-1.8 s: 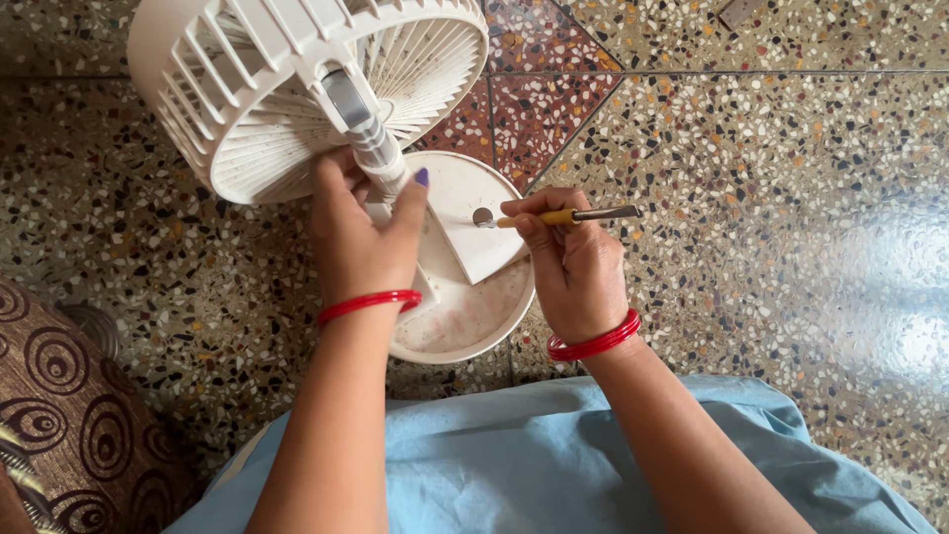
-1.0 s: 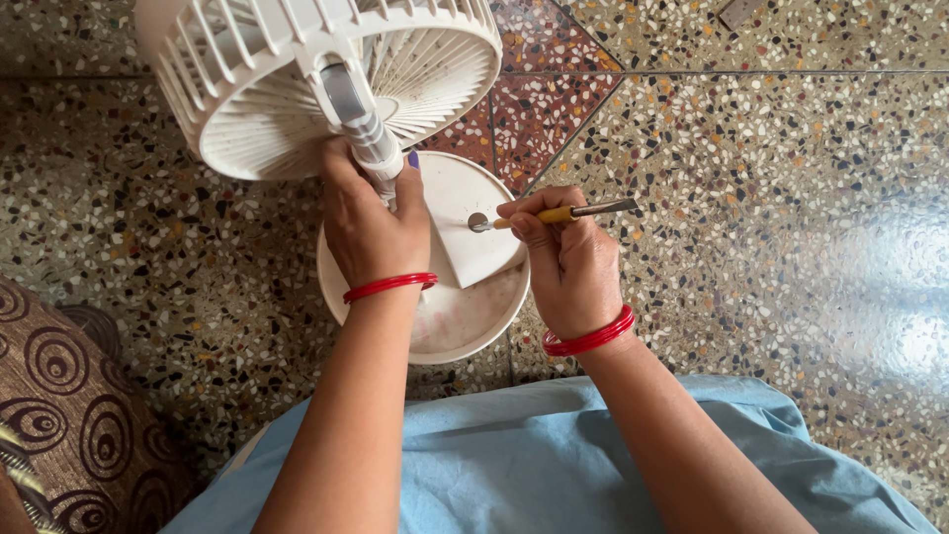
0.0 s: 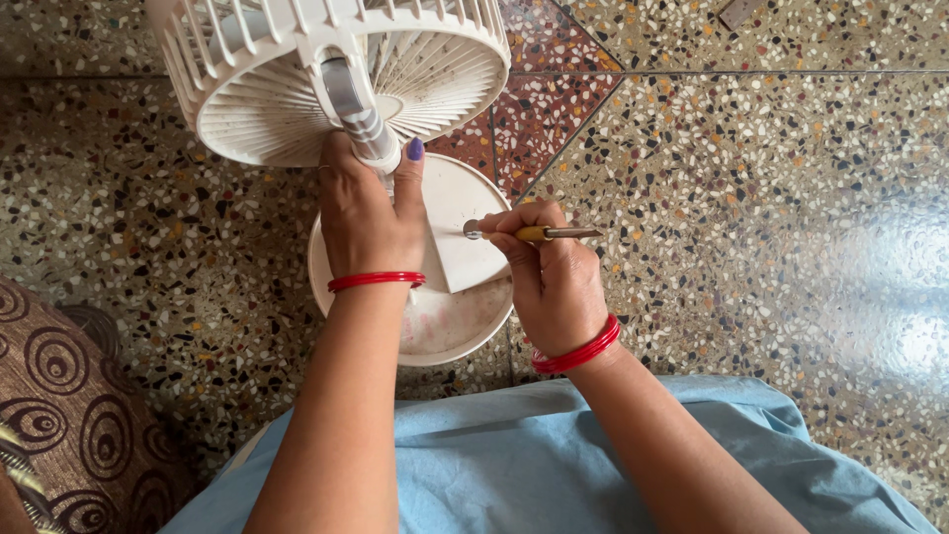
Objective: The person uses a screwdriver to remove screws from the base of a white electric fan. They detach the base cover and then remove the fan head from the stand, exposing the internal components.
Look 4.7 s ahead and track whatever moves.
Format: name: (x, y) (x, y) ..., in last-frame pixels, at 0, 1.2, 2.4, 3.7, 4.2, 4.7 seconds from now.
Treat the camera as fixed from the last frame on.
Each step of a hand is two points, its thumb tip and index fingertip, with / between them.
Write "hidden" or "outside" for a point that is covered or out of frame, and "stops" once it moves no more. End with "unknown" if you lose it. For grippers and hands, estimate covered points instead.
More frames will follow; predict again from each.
white electric fan: (380, 154) (361, 170) (361, 160) (357, 160) (372, 155) (359, 151)
yellow-handled screwdriver: (535, 233) (551, 222) (542, 232) (516, 242) (531, 230) (504, 246)
left hand: (418, 145)/(359, 134) (350, 127)/(331, 139) (394, 136)/(341, 135) (388, 135)/(338, 133) (402, 132)/(356, 128) (397, 123)/(339, 112)
right hand: (504, 235)/(506, 229) (517, 228)/(521, 218) (510, 235)/(517, 228) (489, 241)/(493, 237) (501, 235)/(506, 230) (487, 246)/(488, 241)

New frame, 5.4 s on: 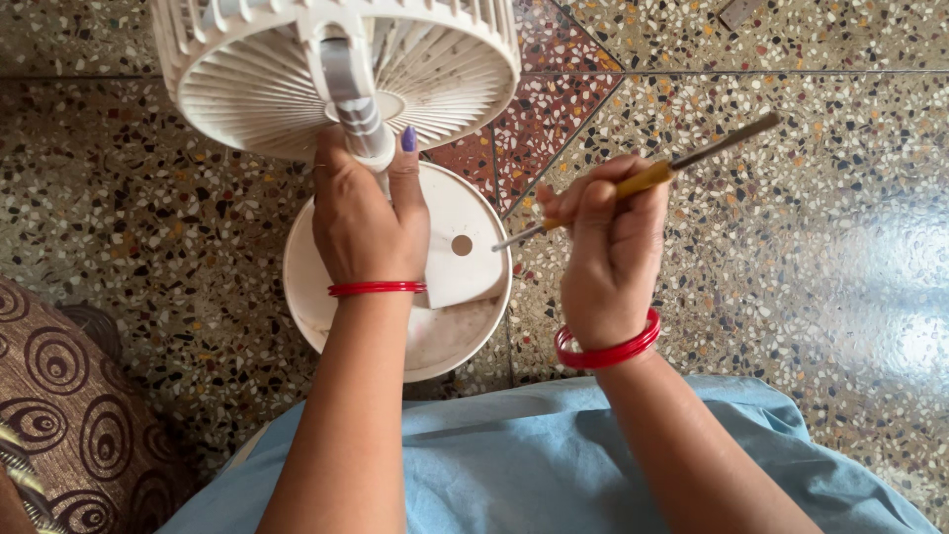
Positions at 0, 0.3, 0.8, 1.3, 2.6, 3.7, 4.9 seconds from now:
white electric fan: (374, 154) (343, 154) (360, 150) (352, 148) (321, 168) (373, 147) (388, 160)
yellow-handled screwdriver: (635, 184) (596, 181) (561, 187) (538, 196) (541, 276) (512, 271) (479, 249)
white notched base cover: hidden hidden hidden (508, 223) (497, 203) (483, 155) (505, 155)
left hand: (408, 139)/(356, 128) (366, 118)/(295, 102) (269, 127)/(297, 114) (319, 125)/(375, 122) (474, 208)/(412, 122) (476, 277)/(398, 192) (430, 254)/(430, 204)
right hand: (597, 184)/(590, 189) (577, 180)/(578, 189) (557, 177)/(527, 177) (511, 207)/(510, 172) (517, 253)/(529, 205) (477, 289)/(481, 207) (454, 261)/(477, 162)

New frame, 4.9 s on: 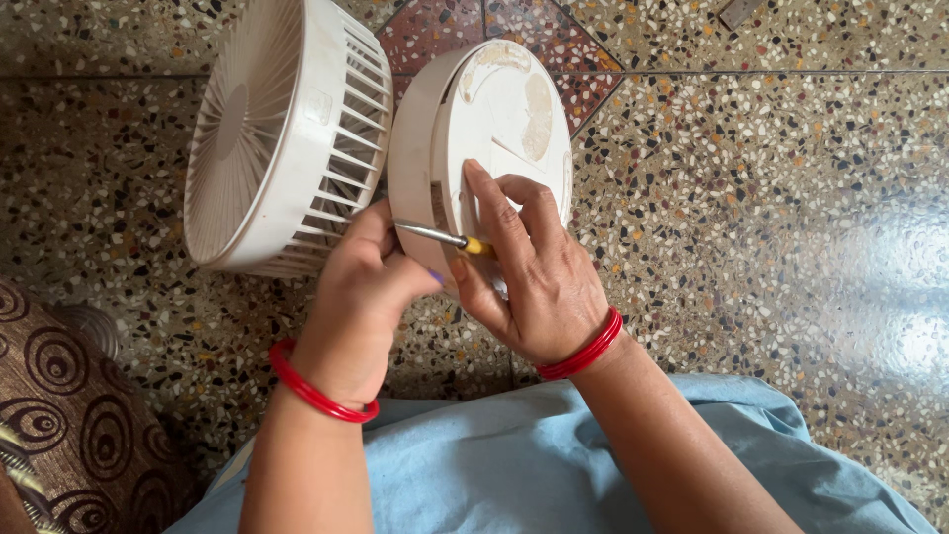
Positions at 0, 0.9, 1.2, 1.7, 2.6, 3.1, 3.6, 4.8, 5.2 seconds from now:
white electric fan: (393, 160) (405, 167) (406, 164) (410, 164) (419, 167) (430, 177) (439, 183) (425, 178) (421, 176)
yellow-handled screwdriver: (483, 249) (505, 211) (510, 209) (506, 207) (531, 188) (569, 184) (585, 182) (535, 181) (530, 204)
white notched base cover: (510, 156) (526, 161) (528, 161) (533, 156) (543, 164) (551, 197) (555, 217) (531, 200) (525, 205)
left hand: (435, 254)/(434, 204) (445, 191)/(464, 168) (443, 194)/(473, 170) (449, 193)/(471, 175) (482, 186)/(505, 181) (519, 202)/(516, 180) (531, 230)/(524, 191) (502, 240)/(464, 203) (479, 253)/(421, 174)
right hand: (458, 262)/(481, 163) (468, 239)/(515, 157) (471, 238)/(514, 153) (480, 225)/(503, 161) (510, 199)/(528, 144) (542, 186)/(552, 142) (554, 183)/(557, 168) (482, 199)/(530, 158) (472, 217)/(531, 171)

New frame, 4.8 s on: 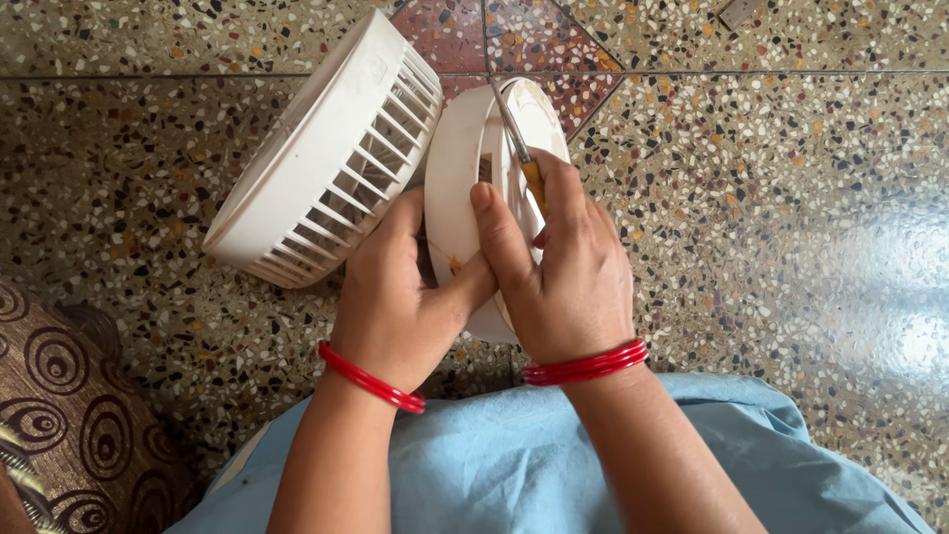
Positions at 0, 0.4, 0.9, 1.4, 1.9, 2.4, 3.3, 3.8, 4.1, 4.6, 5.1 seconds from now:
white electric fan: (424, 178) (420, 176) (423, 162) (423, 169) (424, 169) (429, 140) (405, 126) (409, 145) (411, 146) (387, 143) (386, 145)
yellow-handled screwdriver: (535, 181) (530, 204) (609, 198) (564, 220) (553, 229) (539, 223) (466, 142) (542, 176) (557, 221) (573, 232) (602, 245)
white notched base cover: (531, 200) (525, 206) (484, 257) (457, 281) (464, 273) (406, 245) (395, 241) (388, 258) (390, 257) (365, 247) (371, 249)
left hand: (502, 241)/(463, 204) (479, 254)/(421, 175) (399, 259)/(447, 184) (379, 251)/(401, 224) (456, 265)/(417, 230) (437, 206)/(425, 191) (427, 192)/(376, 104) (424, 221)/(373, 149) (430, 228)/(391, 209) (380, 199)/(320, 190) (405, 192)/(340, 187)
right hand: (482, 200)/(529, 158) (471, 218)/(531, 171) (571, 191)/(581, 155) (518, 229)/(536, 183) (513, 229)/(524, 184) (502, 219)/(519, 200) (427, 142)/(450, 123) (499, 171)/(509, 173) (558, 221)/(546, 201) (549, 231)/(545, 211) (565, 239)/(532, 222)

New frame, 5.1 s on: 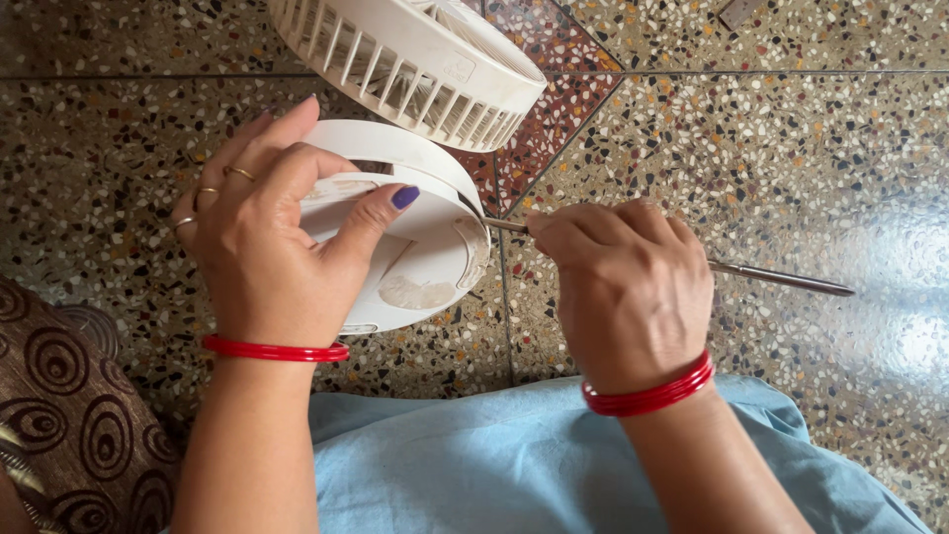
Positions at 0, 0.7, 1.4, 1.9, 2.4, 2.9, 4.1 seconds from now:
white electric fan: (393, 148) (399, 154) (394, 151) (392, 148) (381, 144) (383, 141) (416, 164)
yellow-handled screwdriver: (608, 248) (535, 233) (513, 245) (554, 302) (605, 268) (700, 232) (613, 235)
white notched base cover: (378, 252) (379, 259) (458, 341) (465, 335) (501, 310) (618, 174) (560, 187)
left hand: (412, 195)/(346, 190) (389, 199)/(357, 174) (371, 182)/(315, 154) (316, 182)/(289, 181) (301, 190)/(290, 191) (301, 187)/(293, 189) (378, 253)/(351, 221)
right hand: (571, 242)/(538, 224) (513, 244)/(499, 226) (502, 253)/(495, 233) (507, 317)/(529, 286) (586, 300)/(583, 281) (668, 209)/(661, 222) (615, 264)/(611, 212)

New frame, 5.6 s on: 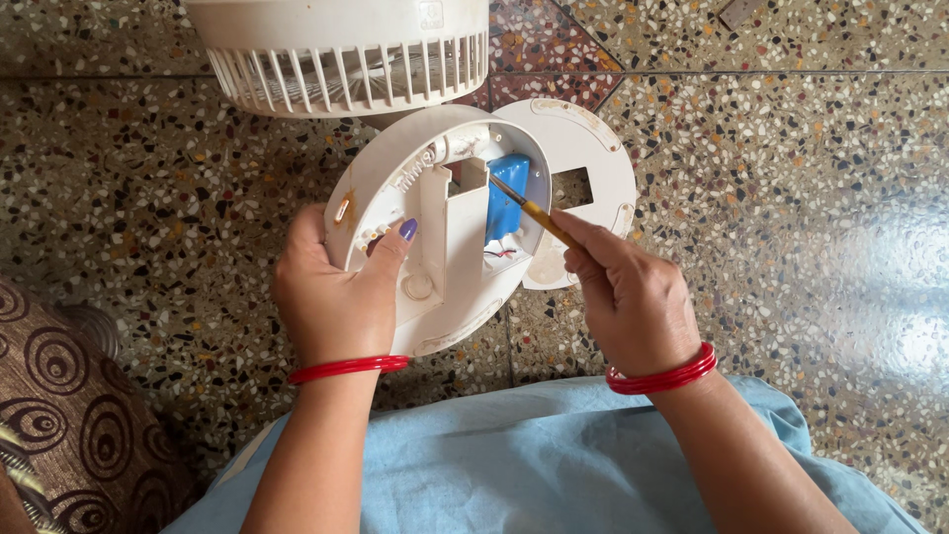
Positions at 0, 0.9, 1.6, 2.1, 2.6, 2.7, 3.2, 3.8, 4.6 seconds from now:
white electric fan: (397, 148) (397, 150) (397, 146) (396, 146) (395, 145) (395, 145) (395, 145) (386, 134) (355, 123)
yellow-handled screwdriver: (564, 234) (563, 239) (558, 238) (556, 238) (579, 224) (588, 222) (571, 225) (584, 220) (581, 218)
left hand: (405, 228)/(371, 217) (406, 228)/(370, 218) (408, 227)/(372, 216) (408, 227)/(372, 215) (407, 225)/(365, 213) (406, 224)/(368, 211) (404, 224)/(374, 207) (421, 224)/(372, 200) (310, 174)/(365, 182)
right hand: (573, 256)/(561, 211) (585, 265)/(572, 236) (579, 267)/(570, 235) (578, 264)/(574, 240) (602, 247)/(600, 228) (609, 244)/(608, 225) (595, 249)/(591, 225) (602, 243)/(602, 217) (601, 241)/(599, 212)

